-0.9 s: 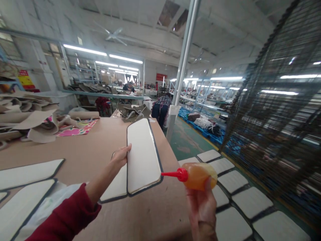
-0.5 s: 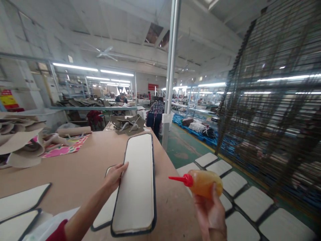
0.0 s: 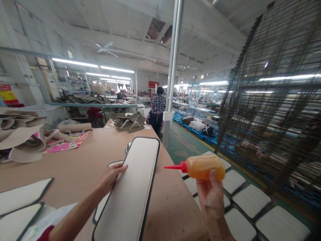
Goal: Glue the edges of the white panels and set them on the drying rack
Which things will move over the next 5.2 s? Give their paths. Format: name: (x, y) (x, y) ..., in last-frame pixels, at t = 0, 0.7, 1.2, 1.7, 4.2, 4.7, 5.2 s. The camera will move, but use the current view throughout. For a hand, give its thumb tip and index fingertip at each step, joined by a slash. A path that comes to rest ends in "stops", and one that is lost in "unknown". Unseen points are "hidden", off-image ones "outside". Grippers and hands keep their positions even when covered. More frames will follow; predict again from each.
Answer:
glue squeeze bottle with red nozzle: (202, 167) (195, 152) (188, 171) (187, 167) (174, 184) (172, 187) (187, 177)
white panel with dark trim: (130, 191) (130, 195) (130, 198) (130, 200) (144, 187) (143, 186) (142, 182)
left hand: (131, 167)/(130, 167) (133, 171)/(133, 170) (133, 171)/(133, 169) (133, 169)/(132, 168) (145, 168)/(146, 163) (142, 169)/(143, 163) (141, 166)/(141, 161)
right hand: (212, 167)/(210, 160) (199, 153)/(205, 146) (193, 173)/(196, 161) (193, 168)/(196, 158) (180, 179)/(183, 167) (180, 182)/(182, 170) (193, 177)/(192, 170)

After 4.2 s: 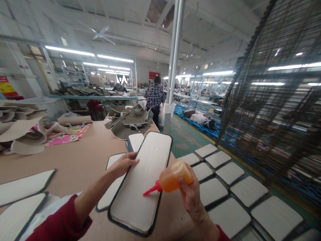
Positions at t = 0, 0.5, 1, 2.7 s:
glue squeeze bottle with red nozzle: (174, 177) (171, 181) (187, 171) outside
white panel with dark trim: (143, 179) (143, 179) (142, 174) (225, 191)
left hand: (144, 162)/(145, 156) (141, 163)/(143, 156) (140, 160)/(140, 154) (217, 177)/(217, 173)
right hand: (180, 173)/(184, 161) (179, 176)/(182, 164) (194, 171)/(193, 164) unknown

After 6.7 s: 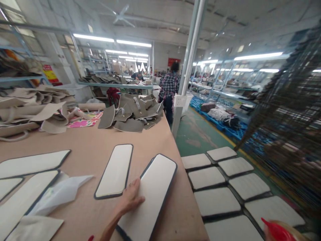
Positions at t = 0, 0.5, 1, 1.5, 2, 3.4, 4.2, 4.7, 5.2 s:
glue squeeze bottle with red nozzle: hidden outside outside outside outside (283, 236) (280, 233) (269, 221) (271, 223)
stack of white panels: hidden (154, 201) (152, 200) (148, 210) (147, 208) (150, 199) stops

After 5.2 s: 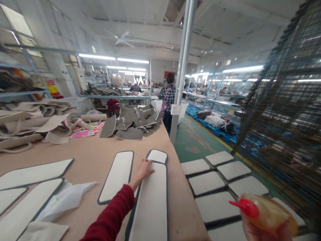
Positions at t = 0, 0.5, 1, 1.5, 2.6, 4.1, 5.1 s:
glue squeeze bottle with red nozzle: (256, 208) (257, 209) (253, 207) (249, 203) outside outside outside
white panel with dark trim: (151, 203) (151, 203) (153, 202) (158, 197) (182, 229) outside outside
left hand: (154, 172)/(153, 164) (151, 166)/(152, 161) (151, 167)/(152, 164) (158, 170)/(158, 168) outside (223, 237)/(234, 234) (209, 219)/(223, 217)

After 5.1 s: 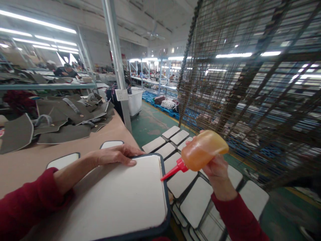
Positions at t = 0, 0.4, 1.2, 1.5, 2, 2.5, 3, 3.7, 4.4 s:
glue squeeze bottle with red nozzle: (202, 151) (203, 153) (202, 151) (202, 149) (201, 150) (198, 146) (194, 147) (190, 148) (189, 149)
white panel with dark trim: (115, 201) (113, 200) (111, 193) (112, 187) (122, 181) (130, 177) (129, 177) (130, 179) (130, 181)
left hand: (136, 166)/(151, 161) (135, 163)/(149, 158) (131, 156)/(144, 149) (131, 153)/(140, 146) (132, 151)/(136, 144) (133, 151)/(133, 143) (132, 151)/(131, 143) (133, 148)/(133, 141) (136, 142)/(135, 138)
right hand: (215, 153)/(204, 134) (214, 155)/(203, 135) (213, 152)/(204, 135) (213, 151)/(207, 132) (208, 153)/(209, 141) (204, 147)/(205, 139) (199, 148)/(200, 140) (197, 149)/(197, 140) (196, 149)/(194, 139)

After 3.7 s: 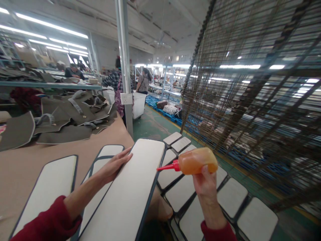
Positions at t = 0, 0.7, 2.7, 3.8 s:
glue squeeze bottle with red nozzle: (196, 162) (195, 163) (195, 171) (191, 172)
white panel with dark trim: (129, 191) (129, 193) (133, 176) (128, 174)
left hand: (135, 156)/(134, 148) (138, 150)/(137, 144) (135, 143)/(137, 139) (127, 144)/(130, 141)
right hand: (204, 164)/(204, 153) (205, 165)/(201, 152) (205, 173)/(200, 155) (201, 174)/(196, 158)

